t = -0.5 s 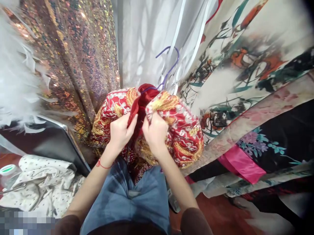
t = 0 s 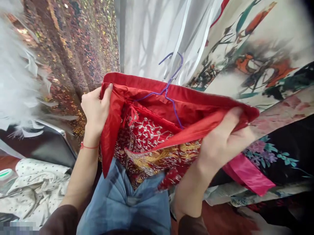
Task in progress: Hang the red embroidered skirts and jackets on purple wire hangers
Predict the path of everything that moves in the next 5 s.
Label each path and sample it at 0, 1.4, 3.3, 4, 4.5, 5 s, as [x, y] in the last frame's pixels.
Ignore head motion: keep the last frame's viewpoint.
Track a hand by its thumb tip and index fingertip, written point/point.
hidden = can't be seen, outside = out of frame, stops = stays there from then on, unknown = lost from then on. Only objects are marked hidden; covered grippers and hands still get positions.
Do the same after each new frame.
red and gold embroidered jacket: [164, 140] [154, 137] [158, 126] [156, 128] [158, 131] [158, 133]
left hand: [112, 87]/[109, 103] [124, 107]/[117, 95] [126, 152]/[125, 158] [138, 178]/[131, 184] [143, 183]/[136, 193] [146, 185]/[136, 195]
right hand: [233, 110]/[212, 128] [186, 141]/[189, 138] [140, 170]/[140, 169] [144, 178]/[145, 176] [146, 183]/[150, 172] [147, 183]/[152, 173]

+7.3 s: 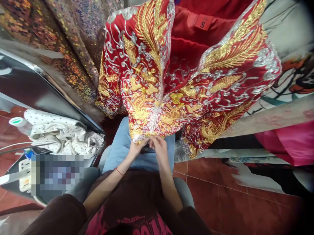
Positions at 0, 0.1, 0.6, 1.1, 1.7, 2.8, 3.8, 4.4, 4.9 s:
red and gold embroidered jacket: [174, 88] [174, 89] [171, 84] [171, 86] [171, 87] [161, 91] [167, 86] [167, 87] [172, 88]
left hand: [148, 140]/[146, 136] [148, 141]/[146, 136] [146, 126]/[143, 123] [156, 122]/[153, 129] [152, 18]/[140, 17] [56, 172]/[61, 167] [135, 111]/[140, 100] [178, 3]/[160, 33] [178, 19]/[161, 38]
right hand: [152, 134]/[151, 139] [155, 131]/[153, 137] [181, 72]/[167, 81] [182, 61]/[170, 68] [238, 41]/[243, 44] [159, 90]/[199, 55] [161, 84]/[191, 57] [184, 70]/[187, 67] [178, 67]/[176, 74]

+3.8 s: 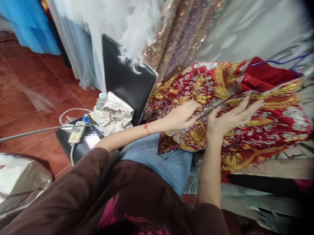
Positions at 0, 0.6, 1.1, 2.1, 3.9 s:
red and gold embroidered jacket: [226, 108] [224, 109] [228, 110] [233, 112] [214, 122]
left hand: [197, 115]/[204, 110] [255, 68]/[231, 77] [251, 74]/[231, 80] [244, 70]/[227, 76] [177, 97]/[174, 94]
right hand: [216, 106]/[248, 96] [244, 102]/[245, 101] [237, 99]/[232, 103] [238, 97]/[227, 103] [184, 127]/[182, 130]

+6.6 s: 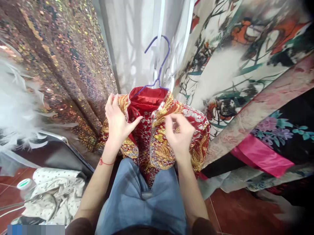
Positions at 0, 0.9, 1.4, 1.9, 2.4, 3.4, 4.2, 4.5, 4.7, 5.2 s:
red and gold embroidered jacket: [159, 134] [168, 133] [187, 148] [195, 155] [218, 166] [173, 159] [168, 167] [166, 168] [161, 162] [164, 178]
red embroidered skirt: [143, 140] [143, 140] [149, 136] [151, 141] [156, 143] [147, 129] stops
right hand: [165, 117]/[165, 121] [162, 114]/[172, 107] [193, 104]/[193, 107] [219, 126]/[219, 130] [265, 153]/[265, 168] [172, 133]/[172, 127] unknown

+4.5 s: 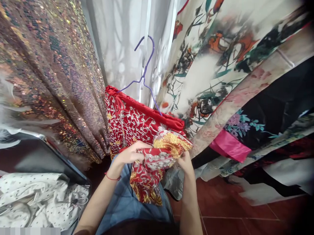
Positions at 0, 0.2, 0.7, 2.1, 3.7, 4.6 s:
red and gold embroidered jacket: [155, 163] [150, 157] [152, 171] [127, 159] [121, 147] outside
left hand: [143, 159]/[145, 159] [130, 143]/[133, 144] [129, 138]/[131, 141] [107, 137]/[110, 129] [103, 119]/[110, 117] unknown
right hand: [172, 151]/[172, 148] [180, 152]/[179, 154] unknown

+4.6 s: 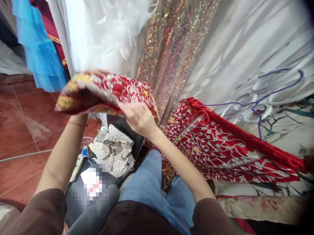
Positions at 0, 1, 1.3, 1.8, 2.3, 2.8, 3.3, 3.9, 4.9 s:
red and gold embroidered jacket: [108, 95] [135, 110] [134, 115] stops
red embroidered skirt: [216, 147] [216, 147] [216, 147] [216, 150] [220, 151] [213, 153] [215, 153] [217, 152] [226, 151]
right hand: [129, 115]/[117, 104] [130, 144]/[125, 134] [142, 145]/[135, 143] [181, 144]/[175, 143] [209, 139]/[203, 142] [223, 171]/[218, 172] [223, 161]/[220, 160] [229, 156]/[221, 164] [207, 129]/[203, 133]

